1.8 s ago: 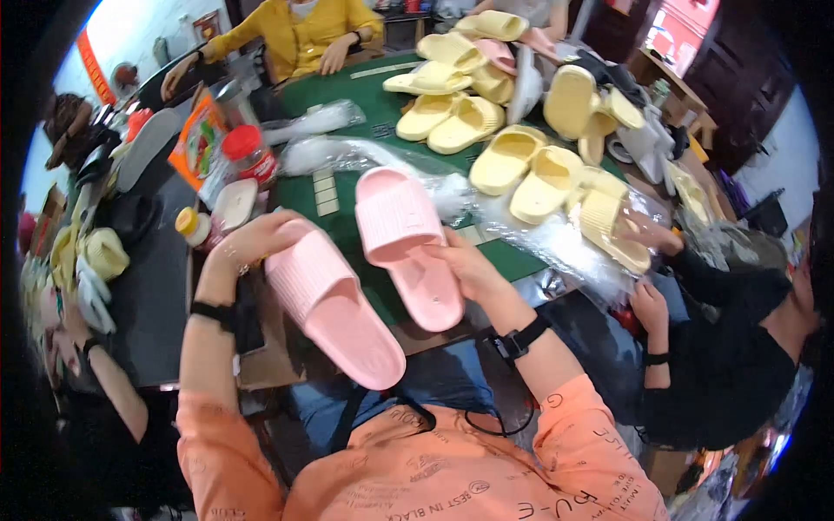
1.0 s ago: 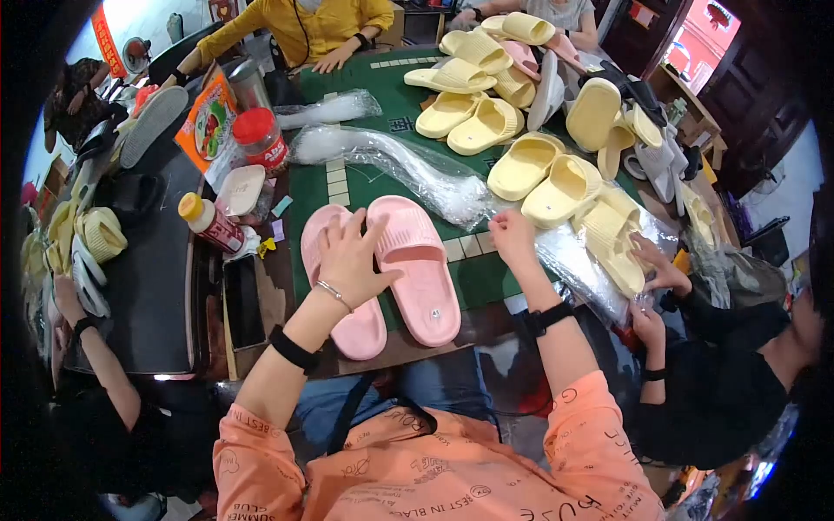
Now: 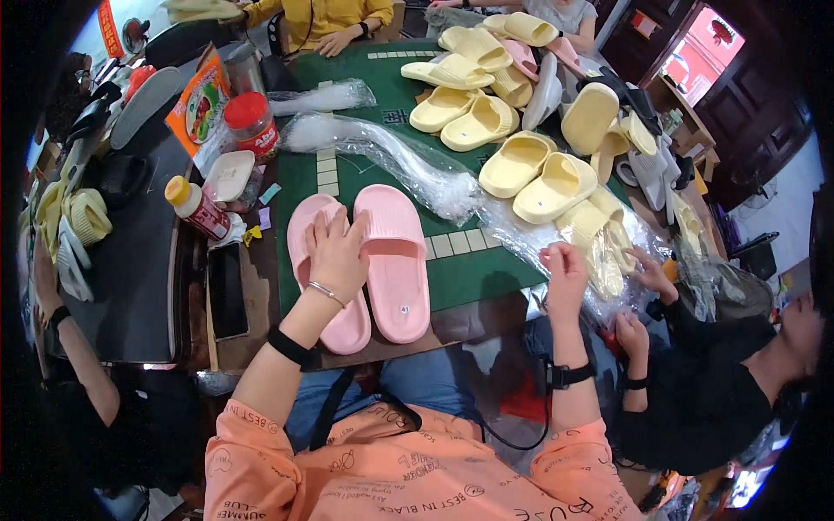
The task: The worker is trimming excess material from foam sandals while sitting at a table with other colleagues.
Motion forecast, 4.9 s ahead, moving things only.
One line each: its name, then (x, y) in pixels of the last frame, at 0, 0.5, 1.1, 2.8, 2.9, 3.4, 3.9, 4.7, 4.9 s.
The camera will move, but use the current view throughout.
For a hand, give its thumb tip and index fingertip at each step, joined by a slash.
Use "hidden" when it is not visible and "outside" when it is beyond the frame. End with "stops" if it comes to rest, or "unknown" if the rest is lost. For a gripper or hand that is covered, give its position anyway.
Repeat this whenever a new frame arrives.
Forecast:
pink foam sandal: (392, 263) (392, 263) (392, 263) (392, 263) (392, 263) (403, 283) (397, 291) stops
thin clear plastic tie: (524, 240) (473, 258) (393, 286) (353, 234) (361, 240) hidden hidden (344, 200) (344, 195)
left hand: (359, 252)/(364, 215) (360, 247)/(361, 214) (383, 285)/(382, 277) (323, 174)/(326, 165) (342, 172)/(352, 167) (388, 212)/(379, 213) (361, 188)/(365, 184) (316, 170)/(332, 167) (329, 175)/(342, 178)
right hand: (555, 249)/(551, 248) (589, 309)/(581, 310) (402, 287)/(392, 289) (424, 327)/(418, 317) (389, 325)/(384, 317) (394, 292)/(396, 279) (387, 247)/(392, 236) (354, 212)/(352, 205) (350, 209)/(348, 202)

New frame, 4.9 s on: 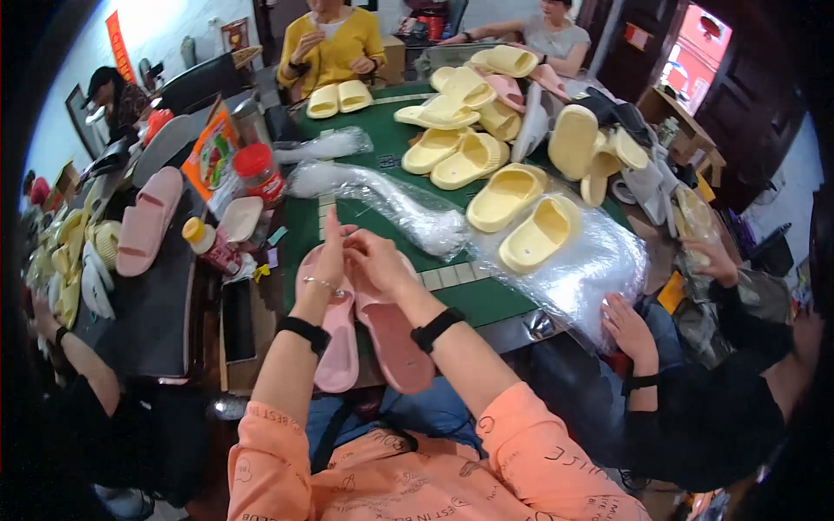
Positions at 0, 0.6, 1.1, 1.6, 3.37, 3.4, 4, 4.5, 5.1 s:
left hand: (332, 219)/(346, 221) (358, 236)/(357, 246) (344, 226)/(352, 232) (344, 227)/(350, 231) (343, 231)/(348, 231) (344, 230)/(348, 231) (342, 231)/(347, 232) (343, 232)/(348, 234) (350, 230)/(354, 230)
right hand: (349, 249)/(348, 242) (367, 237)/(367, 239) (363, 238)/(365, 242) (363, 241)/(364, 247) (360, 240)/(362, 243) (360, 239)/(363, 243) (358, 240)/(361, 243) (356, 241)/(359, 246) (364, 238)/(365, 240)

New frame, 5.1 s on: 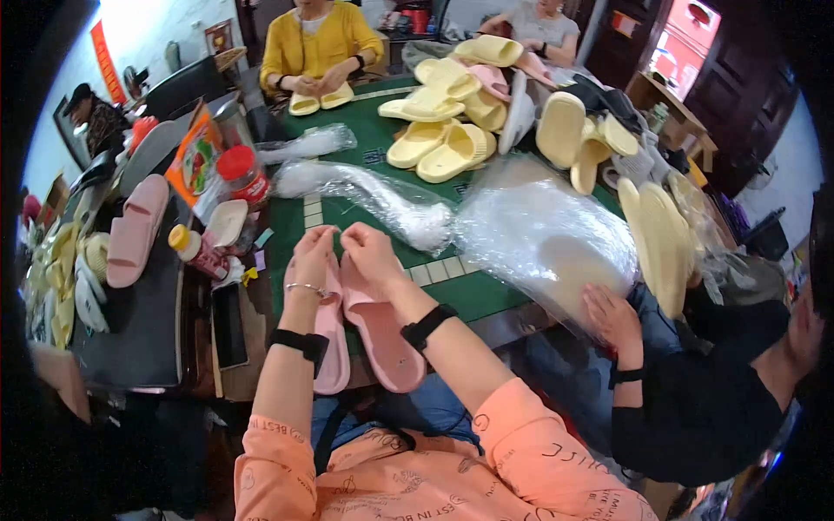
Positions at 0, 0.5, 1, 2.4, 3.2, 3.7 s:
left hand: (330, 230)/(334, 229) (329, 231)/(333, 230) (322, 231)/(327, 231) (320, 230)/(323, 234) (326, 232)/(329, 238) (312, 230)/(313, 231)
right hand: (344, 237)/(345, 239) (343, 241)/(343, 243) (339, 241)/(340, 242) (334, 242)/(337, 243) (340, 236)/(342, 239) (355, 314)/(359, 309)

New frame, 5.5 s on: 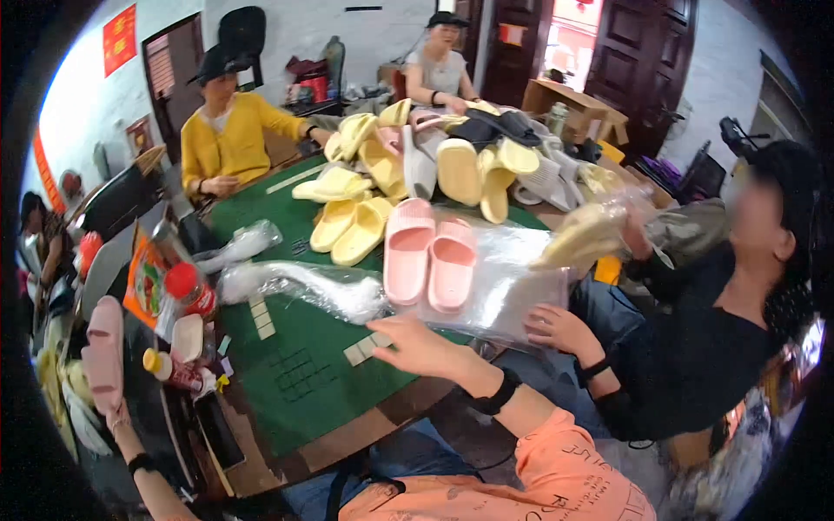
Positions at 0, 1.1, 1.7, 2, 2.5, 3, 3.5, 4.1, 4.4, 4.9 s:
pink foam sandal: (103, 378) (313, 336) (300, 394) (297, 387) stops
pink foam sandal: (106, 328) (427, 259) (341, 357) stops
thin clear plastic tie: hidden hidden hidden hidden hidden (388, 310) (486, 363) (422, 383) hidden hidden
left hand: (115, 389)/(113, 380) (254, 368)/(259, 355) (264, 330)/(262, 314) (377, 348)/(377, 323) (371, 342)/(372, 307) (370, 342)/(374, 306) (361, 343)/(367, 310) (407, 386)/(417, 397) (364, 365)/(374, 361) (344, 378)/(355, 376)
right hand: (381, 347)/(376, 323) (404, 290)/(393, 282) (390, 319)/(395, 320) (390, 304)/(393, 310) (387, 306)/(386, 312) (394, 305)/(394, 311) (557, 376)/(556, 377) (429, 373)/(436, 369) (378, 396)/(365, 395) (347, 404)/(340, 413)

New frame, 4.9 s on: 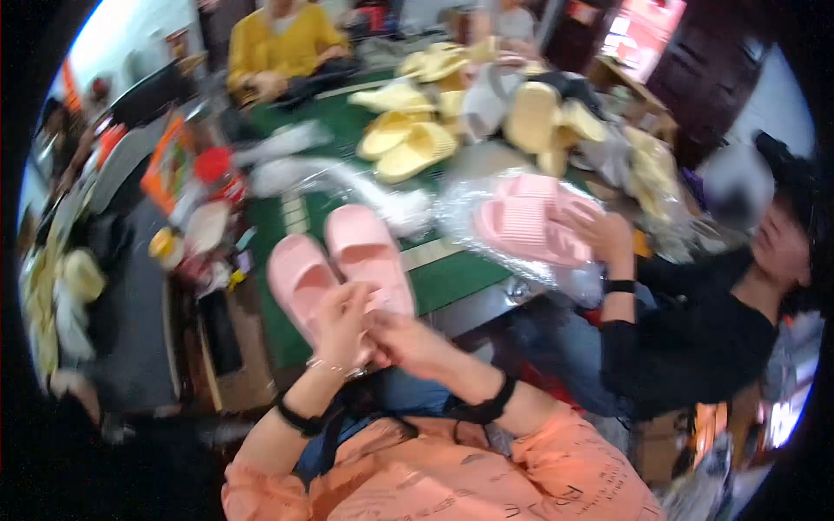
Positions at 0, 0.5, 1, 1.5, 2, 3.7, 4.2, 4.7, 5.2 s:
pink foam sandal: (309, 292) (310, 311) (309, 312) (324, 316) stops
pink foam sandal: (370, 263) (370, 263) (370, 263) (365, 274) (372, 283) (370, 291) stops
left hand: (365, 292)/(375, 293) (269, 262)/(268, 266) (274, 242)/(279, 247) (319, 225)/(317, 233) (334, 225)/(335, 230) (288, 221)/(296, 221) (292, 221)/(299, 215) (298, 219)/(304, 215) (301, 221)/(307, 217)
right hand: (367, 320)/(356, 330) (310, 292)/(297, 291) (299, 295)/(296, 301) (388, 322)/(386, 322) (350, 278)/(349, 274) (305, 238)/(310, 210) (312, 222)/(312, 225) stops

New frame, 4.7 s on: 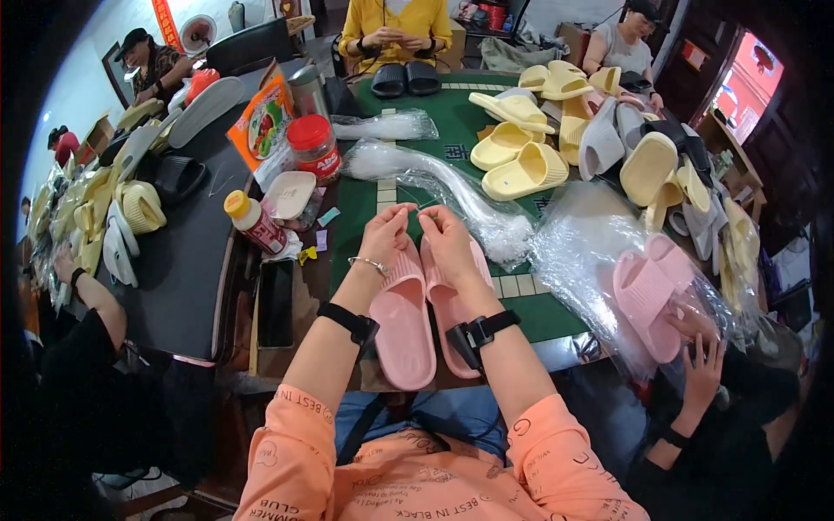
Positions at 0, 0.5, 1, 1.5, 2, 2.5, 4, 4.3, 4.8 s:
pink foam sandal: (459, 307) (459, 307) (459, 307) (459, 307) (459, 307) (465, 307) (605, 282) stops
light gray foam sandal: (117, 255) (117, 255) (117, 255) (117, 255) (117, 255) (117, 255) hidden (353, 217) (434, 264)
light gray foam sandal: (125, 232) (125, 232) (125, 232) (125, 232) (125, 232) (125, 232) hidden (420, 128) (546, 215)
left hand: (405, 209)/(413, 206) (407, 212)/(416, 210) (404, 209)/(408, 208) (417, 213)/(418, 217) (420, 219)/(423, 219) (355, 214)/(349, 188) unknown
right hand: (425, 218)/(423, 218) (423, 222)/(421, 222) (418, 216)/(419, 215) (428, 220)/(428, 221) (426, 221)/(425, 222) (465, 291)/(469, 287) (444, 297)/(478, 195) (466, 230)/(489, 177) (481, 309)/(509, 246)

